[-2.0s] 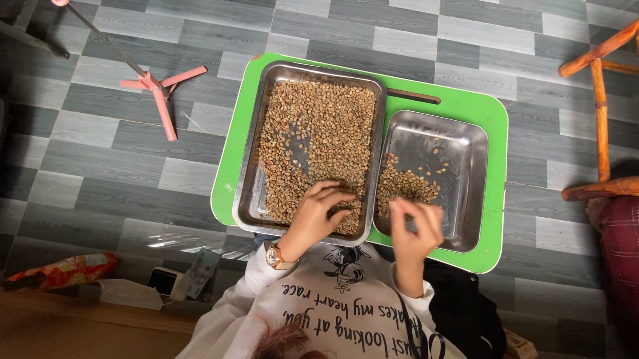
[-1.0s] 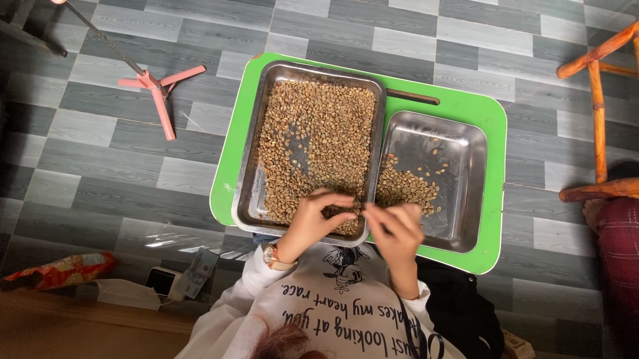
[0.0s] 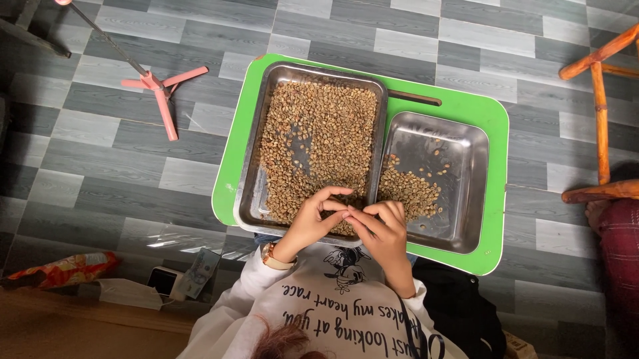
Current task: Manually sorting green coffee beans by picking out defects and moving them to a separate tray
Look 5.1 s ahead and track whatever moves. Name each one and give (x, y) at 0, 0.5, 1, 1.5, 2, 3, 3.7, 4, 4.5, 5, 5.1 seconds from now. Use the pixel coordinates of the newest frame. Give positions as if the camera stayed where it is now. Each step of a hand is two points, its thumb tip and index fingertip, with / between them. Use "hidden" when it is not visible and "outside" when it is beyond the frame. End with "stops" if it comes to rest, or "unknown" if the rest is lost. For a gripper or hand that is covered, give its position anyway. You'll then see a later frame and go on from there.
green coffee bean: hidden hidden hidden hidden hidden hidden hidden (350, 207) (350, 221) hidden hidden
left hand: (347, 216)/(352, 191) (340, 211)/(346, 196) (349, 213)/(348, 202) (346, 214)/(353, 192) (344, 211)/(347, 209) (345, 216)/(355, 201) (341, 209)/(346, 210) stops
right hand: (349, 214)/(347, 209) (420, 201)/(427, 197) (356, 215)/(356, 208) (365, 210)/(366, 208) (391, 201)/(391, 197) (358, 212)/(357, 208) (382, 204)/(386, 195) (358, 217)/(360, 206) (352, 221)/(350, 218) (399, 204)/(400, 200) (389, 205)/(389, 202)

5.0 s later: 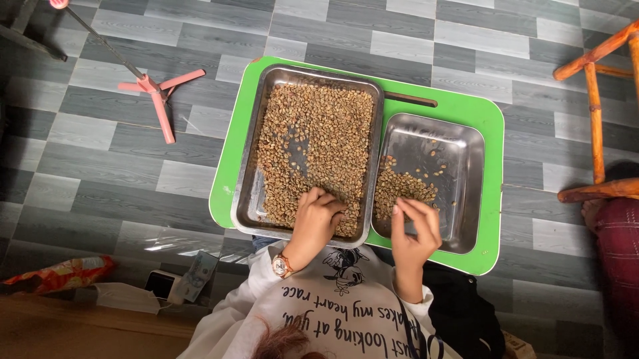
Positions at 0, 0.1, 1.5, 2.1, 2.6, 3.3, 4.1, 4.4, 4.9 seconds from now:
green coffee bean: hidden hidden (352, 213) (404, 206) hidden hidden hidden hidden hidden
green coffee bean: hidden hidden hidden hidden (339, 209) (347, 217) (357, 209) (383, 204) hidden
left hand: (344, 216)/(346, 207) (343, 213)/(344, 211) (351, 217)/(355, 192) (342, 216)/(350, 194) (339, 211)/(340, 209) (342, 225)/(342, 213) (355, 217)/(357, 204) (348, 216)/(355, 202) (347, 217)/(345, 214)
right hand: (397, 204)/(397, 200) (387, 206)/(386, 203) (351, 219)/(351, 212) (404, 205)/(406, 202) (383, 208)/(390, 199) (348, 223)/(349, 212) (360, 210)/(356, 206) (385, 203)/(387, 202) (392, 201)/(398, 193)

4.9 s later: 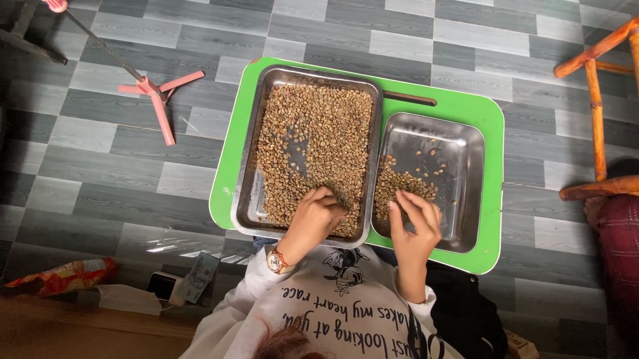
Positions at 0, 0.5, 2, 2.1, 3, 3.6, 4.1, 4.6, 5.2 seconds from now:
green coffee bean: hidden hidden hidden hidden hidden hidden hidden (344, 213) (358, 208)
left hand: (346, 216)/(344, 214) (348, 222)/(348, 212) (346, 217)/(349, 215) (347, 215)/(350, 213) (347, 218)/(354, 205) (346, 216)/(346, 214) (340, 212)/(345, 215) (347, 219)/(337, 216) (349, 217)/(354, 206)
right hand: (391, 201)/(397, 192) (347, 221)/(350, 211) (379, 203)/(383, 195) (378, 205)/(381, 198) (368, 211)/(368, 209) (389, 203)/(389, 198) (378, 204)/(376, 201) (346, 220)/(345, 211) (364, 212)/(362, 211)

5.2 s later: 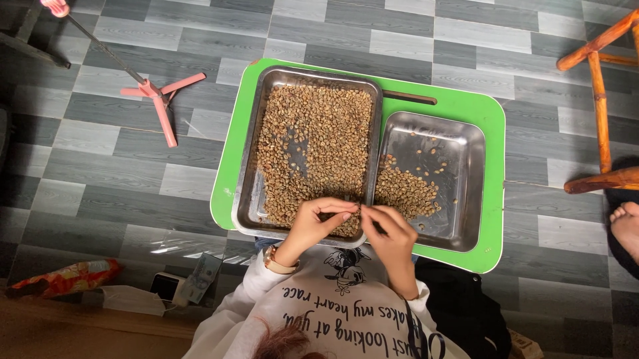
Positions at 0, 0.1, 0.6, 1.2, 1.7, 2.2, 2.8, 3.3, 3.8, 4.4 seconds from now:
green coffee bean: (359, 207) (382, 205) hidden hidden hidden hidden hidden hidden hidden hidden
green coffee bean: hidden hidden hidden (349, 214) (350, 208) (407, 197) hidden hidden hidden hidden
left hand: (351, 216)/(356, 206) (351, 217)/(357, 205) (349, 216)/(353, 214) (347, 221)/(349, 211) (345, 215)/(354, 192) (349, 224)/(357, 205) (346, 209)/(350, 213) (349, 223)/(346, 205) (317, 219)/(319, 204) (350, 222)/(351, 209)
right hand: (366, 211)/(363, 211) (386, 207)/(382, 205) (391, 201)/(393, 194) (350, 217)/(346, 210) (354, 213)/(348, 210) (409, 198)/(410, 193) (390, 203)/(390, 198) (352, 220)/(348, 214) (408, 198)/(410, 190) (349, 222)/(349, 212)

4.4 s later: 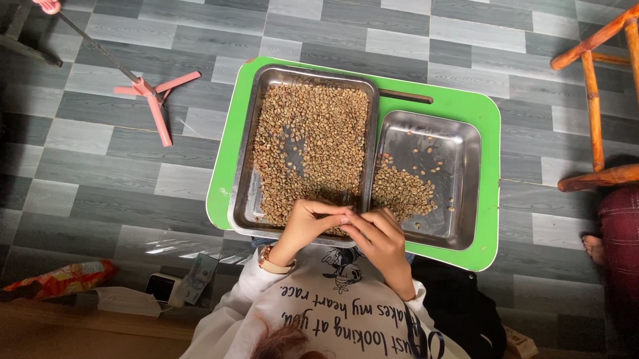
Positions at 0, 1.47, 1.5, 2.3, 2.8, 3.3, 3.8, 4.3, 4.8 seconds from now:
green coffee bean: (348, 214) (378, 209) (384, 205) hidden hidden hidden hidden hidden hidden
left hand: (347, 222)/(348, 209) (335, 217)/(345, 202) (335, 217)/(343, 200) (347, 227)/(346, 220) (344, 239)/(344, 223) (345, 217)/(344, 205) (344, 213)/(346, 210) (336, 222)/(338, 215) (334, 209)/(338, 198)
right hand: (345, 223)/(346, 212) (381, 208)/(379, 208) (387, 205)/(385, 205) (347, 225)/(344, 218) (345, 226)/(340, 224) (402, 202)/(405, 199) (376, 210)/(369, 212) (337, 222)/(335, 217) (343, 214)/(341, 211)

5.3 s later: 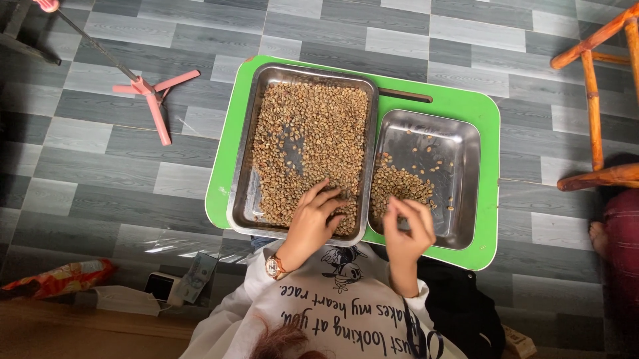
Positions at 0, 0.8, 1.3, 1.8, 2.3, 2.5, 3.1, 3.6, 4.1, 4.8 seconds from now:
green coffee bean: hidden (344, 212) (342, 221) (368, 207) hidden hidden hidden hidden hidden hidden
green coffee bean: hidden hidden hidden hidden hidden (343, 209) (352, 213) (369, 214) hidden hidden
left hand: (341, 215)/(344, 203) (343, 216)/(338, 211) (343, 225)/(337, 217) (348, 220)/(354, 195) (335, 214)/(335, 209) (341, 213)/(343, 210) (348, 218)/(353, 207) (337, 211)/(345, 200) (341, 208)/(337, 210) (344, 222)/(350, 202)
right hand: (391, 203)/(391, 197) (349, 223)/(350, 214) (343, 227)/(343, 218) (369, 209)/(367, 209) (386, 198)/(389, 188) (379, 205)/(383, 197) (352, 217)/(353, 211) (371, 213)/(370, 211) (382, 204)/(381, 197) (347, 218)/(345, 216)

